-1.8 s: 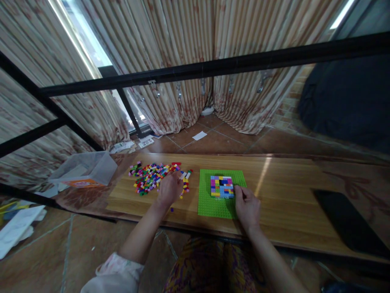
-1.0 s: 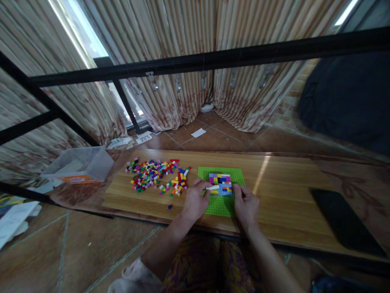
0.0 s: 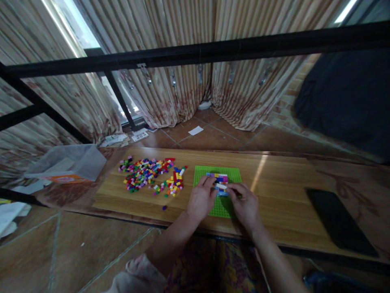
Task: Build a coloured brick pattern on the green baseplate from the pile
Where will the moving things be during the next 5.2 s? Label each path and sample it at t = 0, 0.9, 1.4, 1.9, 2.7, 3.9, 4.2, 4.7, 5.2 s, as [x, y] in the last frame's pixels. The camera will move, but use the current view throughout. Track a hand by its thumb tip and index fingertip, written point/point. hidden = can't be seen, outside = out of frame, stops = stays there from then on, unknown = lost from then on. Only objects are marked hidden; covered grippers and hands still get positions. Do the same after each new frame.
long red brick: [175, 176] [175, 176] [175, 176] [175, 176] [175, 176] [184, 184] [187, 186] [221, 199] [221, 190]
left hand: [215, 190]/[218, 181] [214, 196]/[220, 187] [214, 196]/[220, 188] [188, 202]/[190, 188] [164, 192]/[169, 188] [169, 178]/[175, 172] [183, 184]/[185, 180] [219, 195]/[217, 196] [212, 198]/[216, 188]
right hand: [228, 189]/[225, 188] [228, 187]/[227, 187] [226, 184]/[227, 184] [243, 196]/[242, 196] [217, 217]/[217, 215] [213, 217]/[211, 215] [211, 216]/[210, 209] [227, 204]/[224, 199] [228, 190]/[225, 189]

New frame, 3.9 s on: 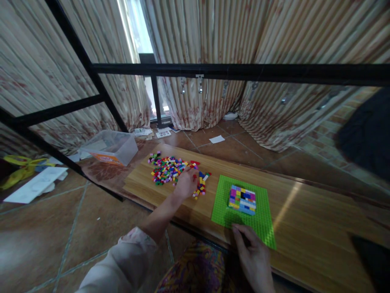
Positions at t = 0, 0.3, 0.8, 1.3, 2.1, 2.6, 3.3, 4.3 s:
long red brick: [209, 189] [212, 192] [247, 215] [247, 205] stops
left hand: [193, 179]/[200, 175] [210, 188]/[212, 186] [248, 210]/[244, 210] [237, 211]/[241, 202] [236, 216]/[242, 203] [234, 217]/[238, 199] [194, 206]/[197, 205] [194, 211]/[199, 211]
right hand: [235, 231]/[231, 228] [234, 229]/[232, 222] [254, 222]/[249, 216] [257, 207]/[251, 206] [254, 203]/[254, 204] [265, 208]/[261, 208] [261, 238]/[259, 234] [258, 241]/[255, 234]

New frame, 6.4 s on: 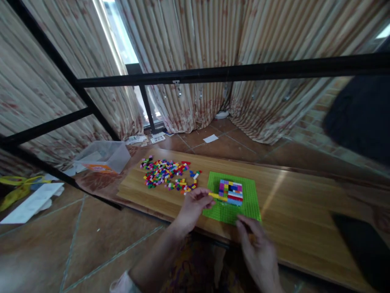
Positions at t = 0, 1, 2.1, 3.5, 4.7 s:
long yellow brick: [216, 196] [234, 200] stops
left hand: [216, 197]/[212, 196] [232, 215]/[235, 200] [232, 215]/[239, 201] [188, 200]/[189, 196] [188, 188]/[191, 188]
right hand: [238, 226]/[236, 219] [241, 202]/[239, 200] [238, 199]/[242, 199] [223, 226]/[223, 221] [224, 225]/[223, 219]

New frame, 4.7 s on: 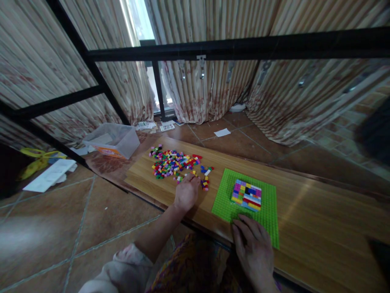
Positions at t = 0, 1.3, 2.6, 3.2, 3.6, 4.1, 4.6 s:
small lime green brick: hidden hidden hidden [201, 193] [224, 222] [237, 222] [250, 221]
left hand: [198, 183]/[201, 183] [184, 185]/[189, 178] [184, 186]/[184, 174] [204, 195]/[205, 190] [229, 225]/[227, 221] [237, 227]/[232, 228] [233, 211]/[229, 214]
right hand: [234, 229]/[234, 222] [234, 231]/[234, 223] [234, 231]/[235, 222] [230, 225]/[229, 216] [228, 222]/[225, 216] [234, 229]/[230, 225] [252, 221]/[249, 219]

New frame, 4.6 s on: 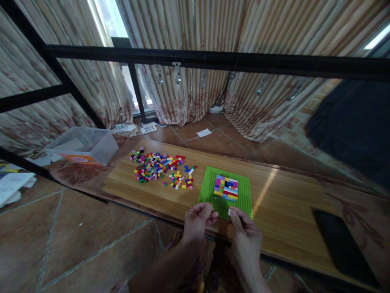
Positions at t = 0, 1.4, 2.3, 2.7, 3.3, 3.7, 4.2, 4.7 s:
small white brick: hidden hidden hidden hidden hidden [189, 185] [191, 195] [200, 197]
left hand: [214, 205]/[212, 208] [178, 197]/[181, 187] [185, 188]/[186, 187] [184, 189]/[185, 191] [184, 190]/[185, 185] [181, 190]/[184, 185] [180, 191]/[184, 180] [190, 193]/[194, 191]
right hand: [231, 211]/[229, 209] [225, 203]/[223, 201] [206, 205]/[202, 206] [192, 194]/[189, 195] [192, 190]/[187, 186] [191, 188]/[186, 187] [198, 198]/[194, 197] [203, 198]/[199, 198]

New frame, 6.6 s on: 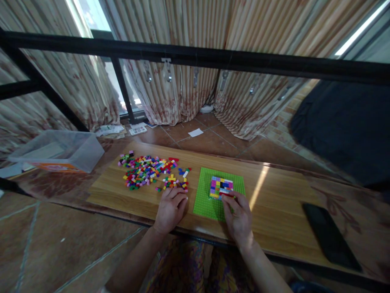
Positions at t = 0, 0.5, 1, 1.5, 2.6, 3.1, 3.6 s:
left hand: [186, 198]/[189, 200] [206, 197]/[208, 198] [220, 195]/[222, 197] [221, 195]/[223, 198] [214, 206]/[221, 197] [165, 196]/[167, 188] [163, 196]/[163, 190]
right hand: [225, 201]/[221, 198] [246, 211]/[241, 206] [249, 211]/[245, 208] [247, 213]/[243, 209] stops

